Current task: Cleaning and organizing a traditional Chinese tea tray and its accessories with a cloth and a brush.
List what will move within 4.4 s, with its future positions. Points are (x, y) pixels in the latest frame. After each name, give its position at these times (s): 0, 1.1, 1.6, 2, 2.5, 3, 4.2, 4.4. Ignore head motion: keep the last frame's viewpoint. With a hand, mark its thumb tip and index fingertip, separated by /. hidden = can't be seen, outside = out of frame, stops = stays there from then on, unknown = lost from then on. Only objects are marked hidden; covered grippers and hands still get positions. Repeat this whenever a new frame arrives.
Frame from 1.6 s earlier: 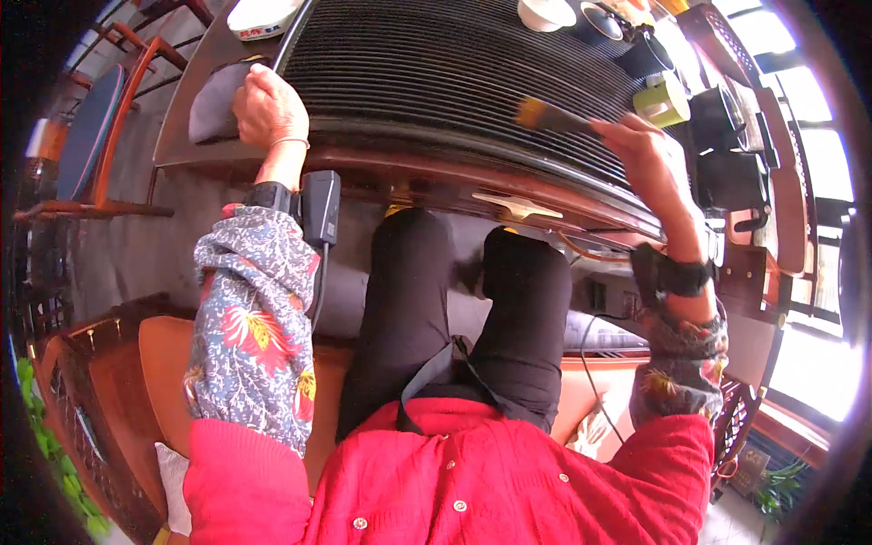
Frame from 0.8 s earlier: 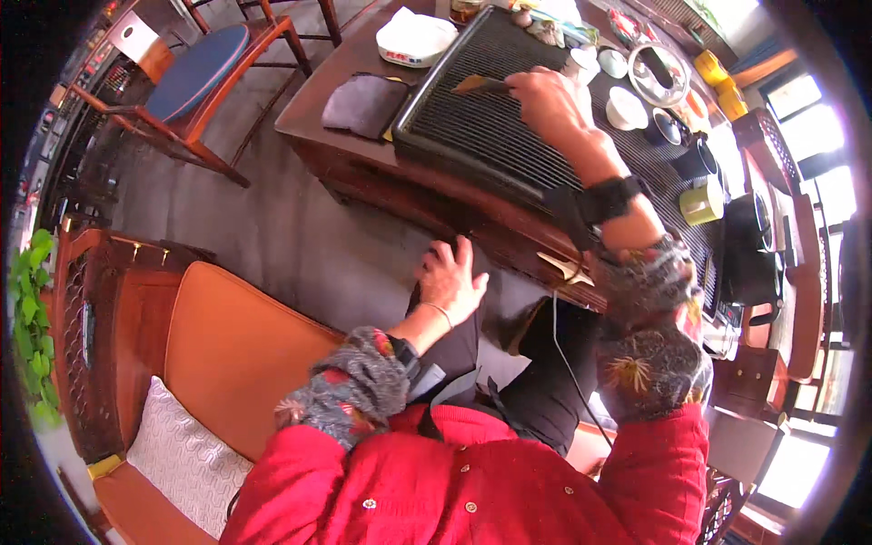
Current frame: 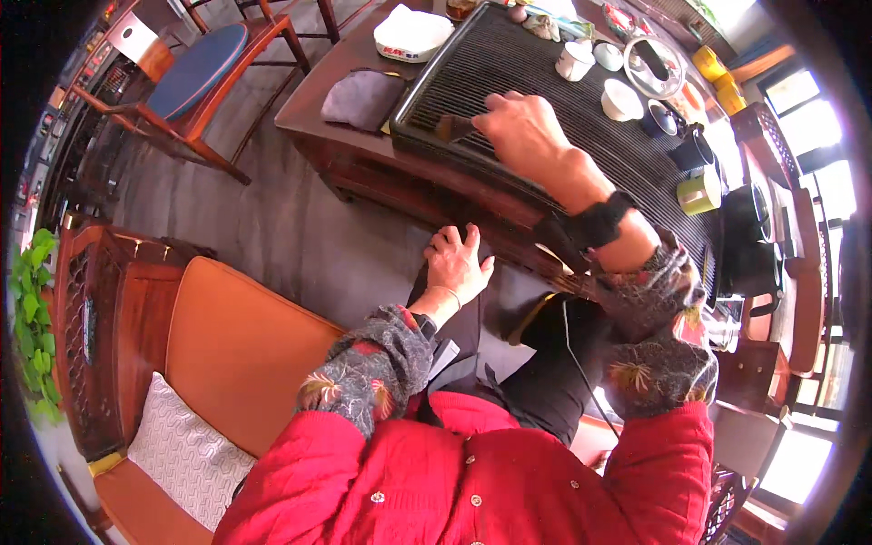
dark-handled tea brush: (461, 127) (683, 258) (693, 234) (707, 284) (681, 224) (712, 264) (715, 246) (678, 224)
left hand: (486, 261)/(468, 226) (526, 282)/(529, 250) (576, 222)/(598, 191) (574, 226)/(612, 201) stops
right hand: (496, 136)/(489, 128) (705, 257)/(714, 248) (689, 232)/(695, 236) (725, 283)/(721, 280) (704, 225)/(696, 221) (734, 264)/(729, 261) (731, 244)/(728, 241) (706, 228)/(699, 221)

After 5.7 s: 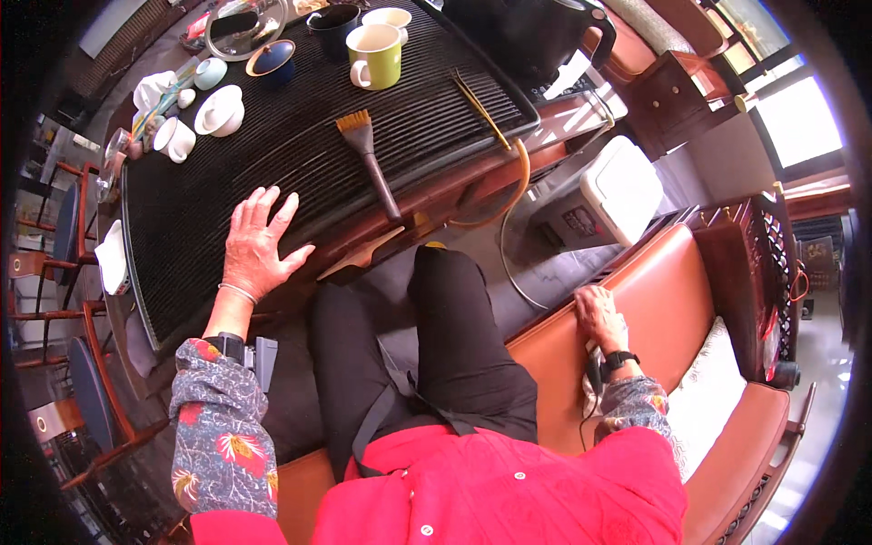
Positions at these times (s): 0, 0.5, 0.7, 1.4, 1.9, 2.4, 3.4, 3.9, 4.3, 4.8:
light green mug: (375, 57) (375, 57) (375, 57) (375, 57) (375, 57) (349, 61) (140, 253) stops
bamboo tea tongs: (481, 109) (481, 109) (481, 109) (481, 109) (481, 109) (481, 109) (481, 109) (481, 109) (481, 109) (471, 93)
left hand: (301, 246)/(295, 194) (301, 268)/(290, 210) (299, 285)/(292, 221) (310, 240)/(287, 198) (347, 93)/(327, 99) (327, 73)/(337, 92) (142, 269)/(152, 275) (289, 213)/(267, 193) (273, 214)/(256, 200) (276, 217)/(267, 219)
right hand: (576, 298)/(577, 294) (567, 306)/(572, 312) (565, 310)/(568, 313) (561, 288)/(566, 298) (560, 290)/(567, 300) (562, 294)/(570, 304) (561, 295)/(569, 299) (409, 226)/(376, 192) (428, 161)/(401, 144) (480, 108)/(482, 103)

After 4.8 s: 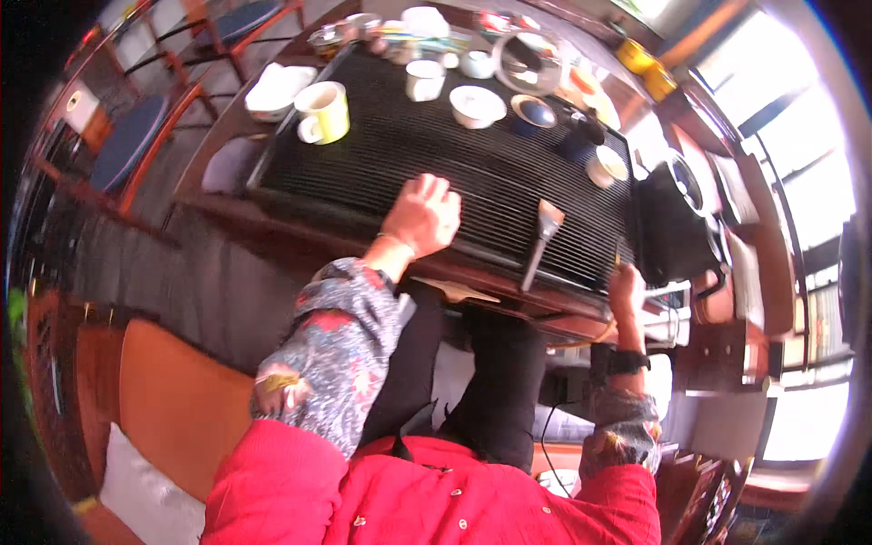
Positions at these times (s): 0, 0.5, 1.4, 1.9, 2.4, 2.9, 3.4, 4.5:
dark-handled tea brush: (541, 241) (541, 241) (541, 241) (612, 243) (651, 180) (646, 175) (648, 263) (660, 257)
bamboo tea tongs: (619, 258) (486, 191) (440, 231) stops
left hand: (455, 212)/(448, 206) (470, 201)/(454, 199) (445, 186)/(437, 178) (440, 186)/(433, 182) (435, 192)/(434, 183) (434, 194)/(437, 181) (437, 190)/(437, 180) (438, 188)/(438, 179)
right hand: (615, 272)/(617, 269) (495, 217)/(492, 212) (539, 272)/(530, 245) (610, 246)/(616, 244) (650, 180)/(652, 175) (643, 174)/(646, 173) (646, 266)/(651, 259) (678, 253)/(672, 256)

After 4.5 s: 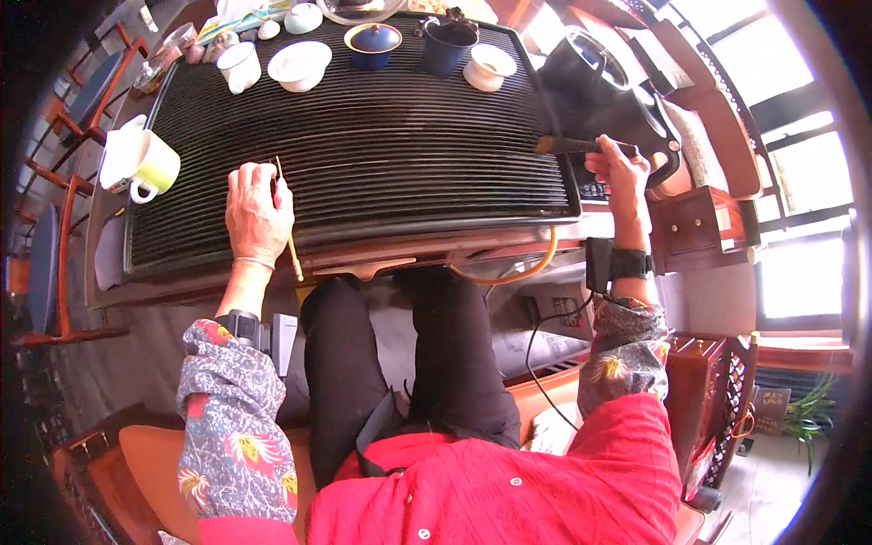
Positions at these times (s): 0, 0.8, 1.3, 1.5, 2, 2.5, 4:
dark-handled tea brush: (580, 146) (497, 112) (549, 108) (462, 82) (555, 104) (488, 134) (566, 153)
right hand: (600, 136)/(595, 141) (528, 101)/(522, 104) (559, 95)/(557, 97) (498, 69)/(489, 70) (572, 91)/(569, 101) (537, 115)/(516, 118) (596, 141)/(587, 142)

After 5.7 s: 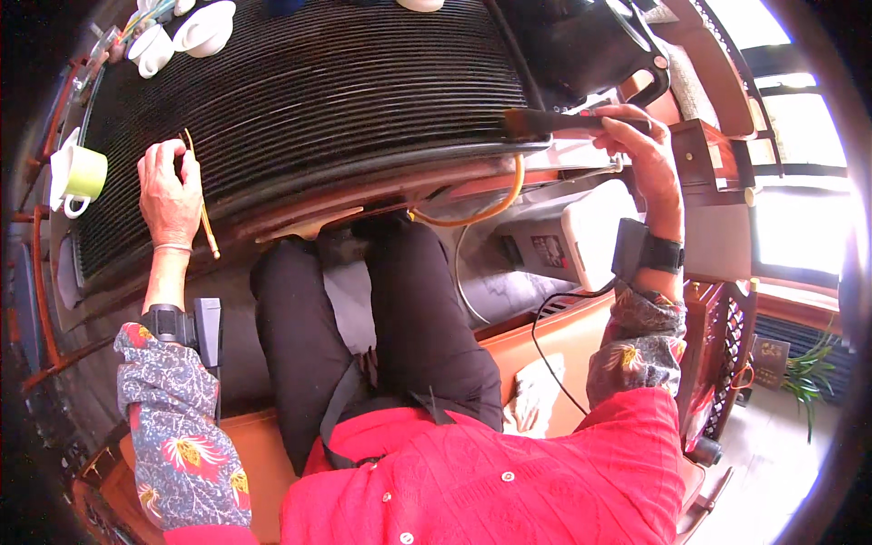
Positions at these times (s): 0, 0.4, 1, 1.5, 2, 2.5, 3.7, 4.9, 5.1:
dark-handled tea brush: (570, 123) (577, 128) (461, 83) (516, 111) (491, 111) (492, 115) (411, 32) (469, 43) (456, 34)
bamboo tea tongs: (203, 207) (203, 207) (203, 207) (203, 207) (186, 157) (118, 184) (112, 225) stops
right hand: (609, 119)/(596, 112) (612, 131)/(601, 120) (515, 63)/(496, 66) (570, 109)/(553, 104) (539, 124)/(534, 116) (535, 142)/(529, 134) (434, 7)/(433, 15) (487, 15)/(487, 23) (466, 1)/(468, 9)

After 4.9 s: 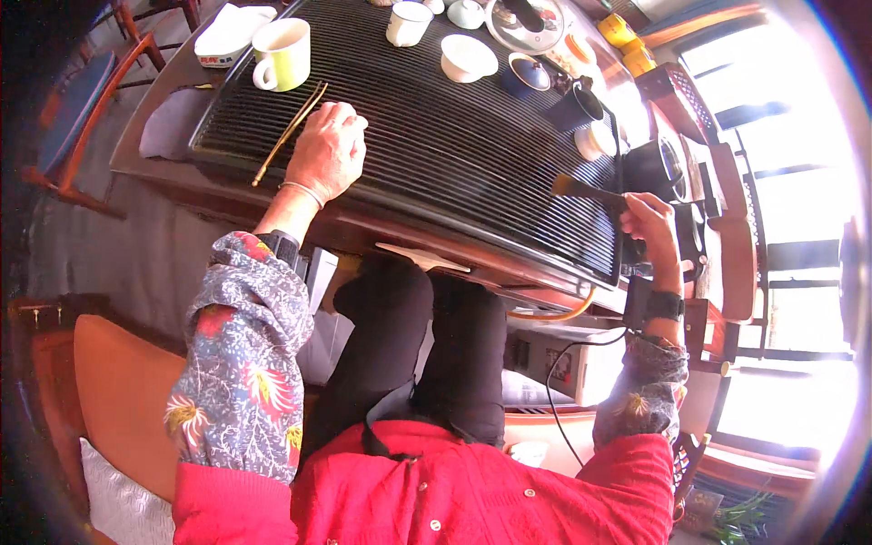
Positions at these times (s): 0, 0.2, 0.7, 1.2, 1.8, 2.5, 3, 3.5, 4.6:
dark-handled tea brush: (594, 193) (595, 187) (486, 150) (603, 217) (568, 198) (632, 216) (571, 212) stops
dark blue pitcher cup: (574, 108) (574, 108) (574, 108) (574, 108) (574, 108) (574, 108) (574, 108) (568, 112) (481, 168)
right hand: (629, 195)/(623, 197) (630, 186)/(625, 187) (537, 147)/(530, 147) (640, 214)/(635, 217) (610, 193)/(602, 193) (647, 217)/(648, 219) (566, 260)/(562, 233) (572, 115)/(578, 111) (492, 212)/(489, 193)

